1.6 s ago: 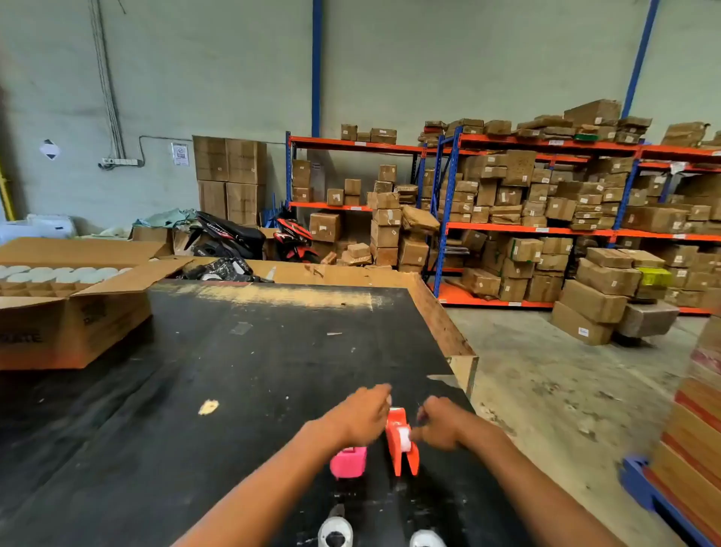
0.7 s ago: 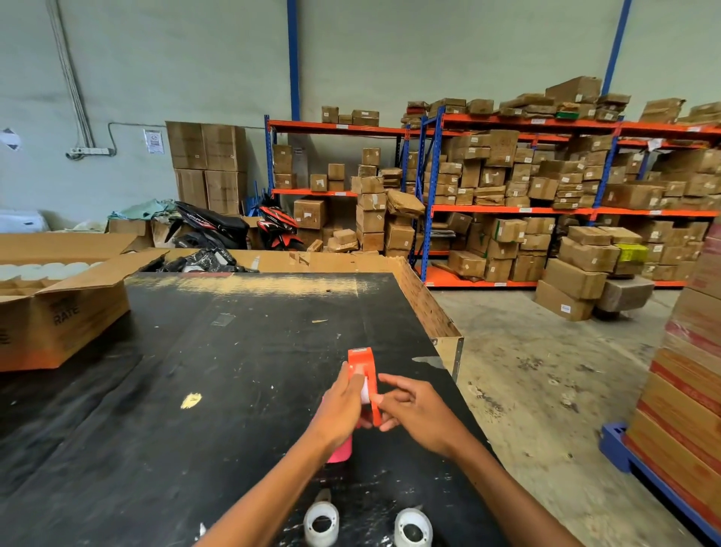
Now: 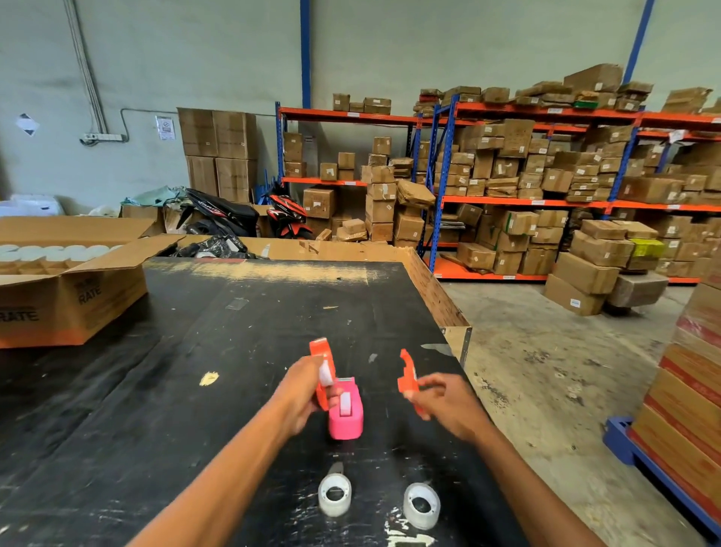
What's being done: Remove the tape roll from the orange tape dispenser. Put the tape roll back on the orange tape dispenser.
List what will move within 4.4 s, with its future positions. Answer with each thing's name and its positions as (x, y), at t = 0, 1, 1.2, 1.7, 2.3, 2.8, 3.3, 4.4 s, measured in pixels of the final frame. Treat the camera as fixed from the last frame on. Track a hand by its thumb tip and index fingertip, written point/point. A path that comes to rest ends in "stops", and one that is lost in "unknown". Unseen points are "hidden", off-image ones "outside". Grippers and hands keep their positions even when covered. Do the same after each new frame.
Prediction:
orange tape dispenser body: (322, 370) (429, 412) (424, 416) (383, 407) (374, 414) (377, 417) (375, 408) (325, 402)
orange dispenser side cover: (410, 382) (396, 421) (396, 421) (396, 421) (396, 421) hidden hidden (362, 400)
thin white tape roll: (327, 371) (441, 427) (441, 430) (453, 471) (449, 473) stops
clear tape roll: (421, 505) (421, 505) (421, 505) (421, 505) (414, 459) (400, 423) (382, 416) (333, 419)
left hand: (321, 367)/(331, 368) (441, 411)/(441, 416) (432, 412)/(433, 423) (393, 401)/(395, 412) (379, 409)/(383, 414) (380, 401)/(389, 416) (376, 388)/(392, 415) (335, 401)/(346, 401)
right hand: (405, 391)/(412, 394) (439, 431)/(438, 413) (444, 431)/(437, 418) (438, 467)/(443, 442) (410, 461)/(411, 450) (394, 439)/(395, 405) (372, 440)/(377, 399) (367, 402)/(367, 394)

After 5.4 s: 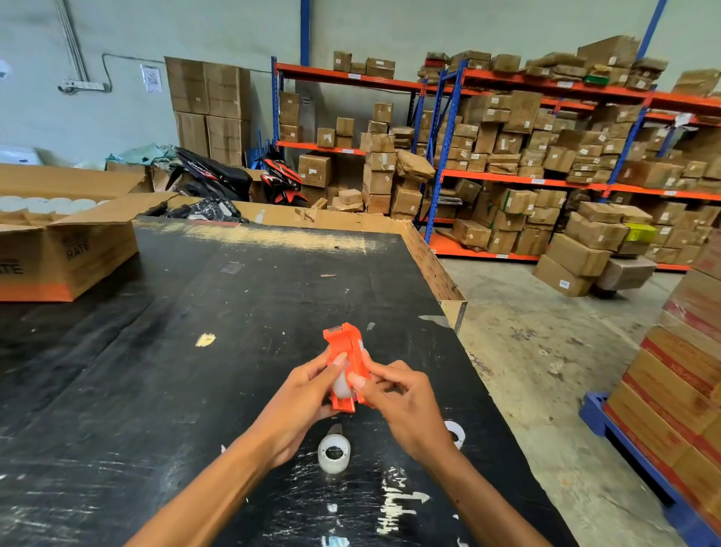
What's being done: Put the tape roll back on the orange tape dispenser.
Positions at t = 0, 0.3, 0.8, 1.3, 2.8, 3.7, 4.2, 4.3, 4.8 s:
orange tape dispenser body: (340, 363) (340, 356) (353, 345) (347, 341) (361, 376) (364, 359) (375, 358) (374, 362) (401, 360)
orange dispenser side cover: (358, 363) (357, 360) (368, 358) (363, 349) (379, 381) (380, 368) (389, 371) (388, 371) (414, 384)
clear tape roll: (341, 383) (340, 380) (356, 361) (352, 353) (371, 386) (371, 376) (380, 371) (377, 369) (409, 373)
left hand: (346, 356)/(365, 347) (344, 350)/(369, 346) (347, 343)/(355, 329) (341, 341)/(341, 321) (379, 373)/(366, 347) (376, 356)/(378, 343) (380, 354)/(374, 354) (377, 355)/(370, 358) (400, 356)/(414, 377)
right hand: (350, 381)/(351, 359) (348, 365)/(350, 349) (367, 352)/(362, 332) (347, 368)/(349, 325) (361, 309)/(363, 317) (382, 326)/(372, 347) (385, 339)/(378, 350) (388, 336)/(380, 354) (406, 356)/(408, 373)

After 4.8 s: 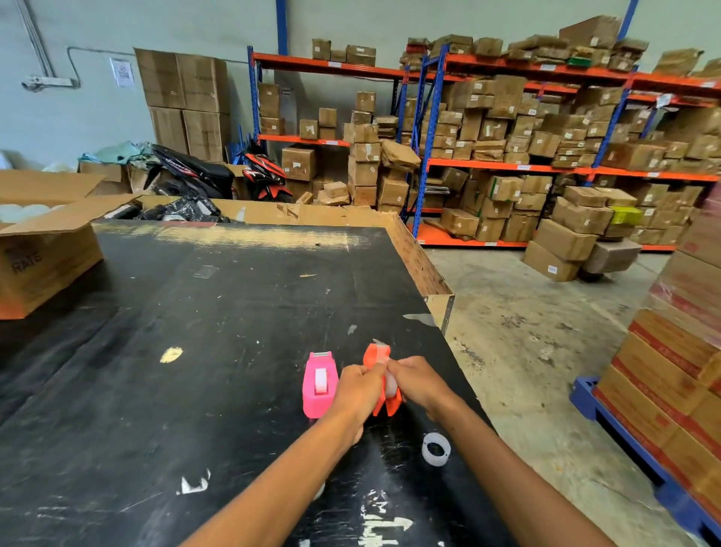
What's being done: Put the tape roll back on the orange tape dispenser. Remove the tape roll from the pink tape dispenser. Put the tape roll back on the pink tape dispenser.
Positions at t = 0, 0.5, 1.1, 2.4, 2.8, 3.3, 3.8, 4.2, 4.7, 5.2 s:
orange tape dispenser body: (379, 372) (363, 378) stops
thin white tape roll: (321, 380) (321, 380) (322, 386) (335, 397) (367, 483) (371, 487) stops
clear tape roll: (307, 480) (307, 480) (307, 480) (307, 480) (307, 480) (304, 444) (295, 412) (298, 409) (310, 394) (322, 365)
small clear plastic spindle: hidden hidden hidden (321, 417) (297, 424) (271, 439) (283, 418) (299, 408) (311, 395) (322, 366)
left hand: (380, 365)/(394, 388) (368, 369)/(379, 369) (327, 401)/(323, 374) (314, 408)/(329, 410) (287, 424)/(298, 416) (263, 442)/(272, 432) (283, 415)/(296, 404) (306, 403)/(302, 415) (314, 386)/(314, 398) (299, 363)/(317, 369)
right hand: (387, 363)/(389, 384) (387, 355)/(386, 375) (315, 369)/(334, 364) (329, 413)/(337, 413) (351, 504)/(364, 477) (292, 453)/(304, 406) (291, 432)/(299, 382) (290, 429)/(295, 370) (306, 411)/(320, 400) (319, 362)/(320, 348)

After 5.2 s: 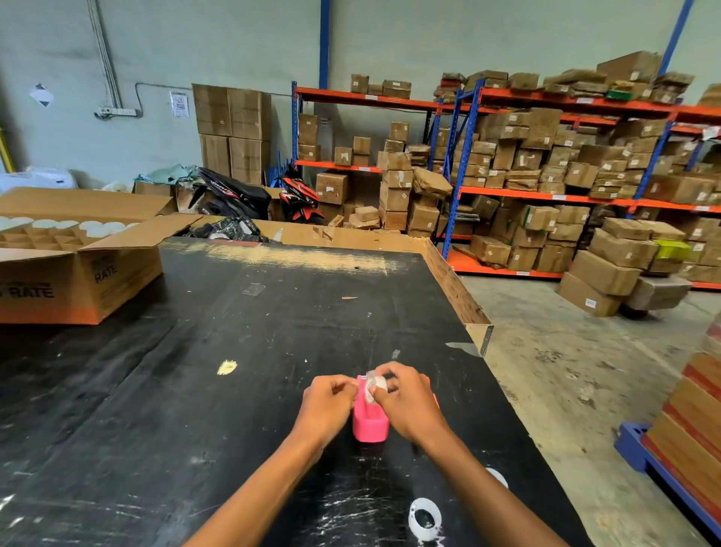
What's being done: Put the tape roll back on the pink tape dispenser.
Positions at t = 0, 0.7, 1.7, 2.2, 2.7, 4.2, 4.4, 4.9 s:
clear tape roll: (375, 388) (372, 406) stops
left hand: (353, 384)/(371, 392) (358, 400)/(364, 394) (357, 402)/(359, 393) (360, 399)/(362, 399) (372, 398)/(360, 405) (373, 399)/(356, 391) (368, 388)/(363, 378) (448, 525)/(431, 477)
right hand: (373, 385)/(373, 371) (368, 393)/(380, 411) (368, 391)/(371, 386) (379, 385)/(366, 377) (367, 372)/(368, 369) (383, 362)/(379, 374) (400, 365)/(396, 372) (482, 500)/(477, 460)

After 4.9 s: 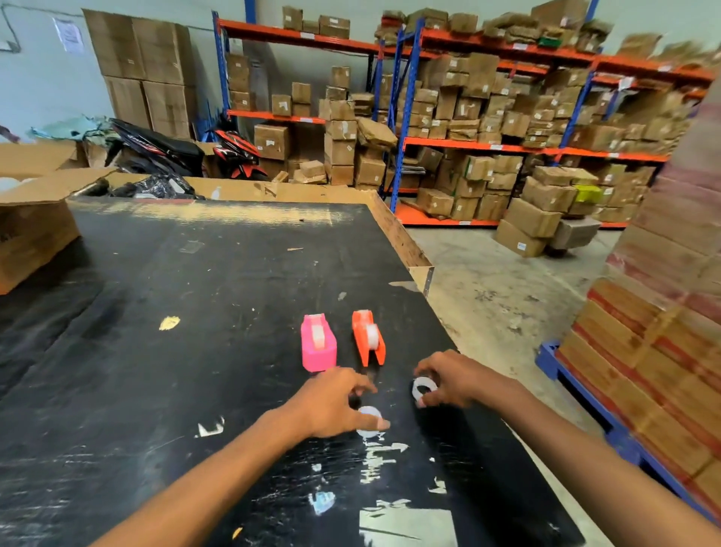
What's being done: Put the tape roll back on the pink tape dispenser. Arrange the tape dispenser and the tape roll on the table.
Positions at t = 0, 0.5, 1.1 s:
thin white tape roll: (425, 389) (305, 364) (274, 359)
thin white tape roll: (370, 421) (258, 378) (242, 366)
left hand: (387, 421)/(374, 390) (268, 379)/(263, 364) (248, 369)/(245, 340)
right hand: (417, 402)/(415, 373) (307, 376)/(306, 356) (274, 366)/(275, 344)

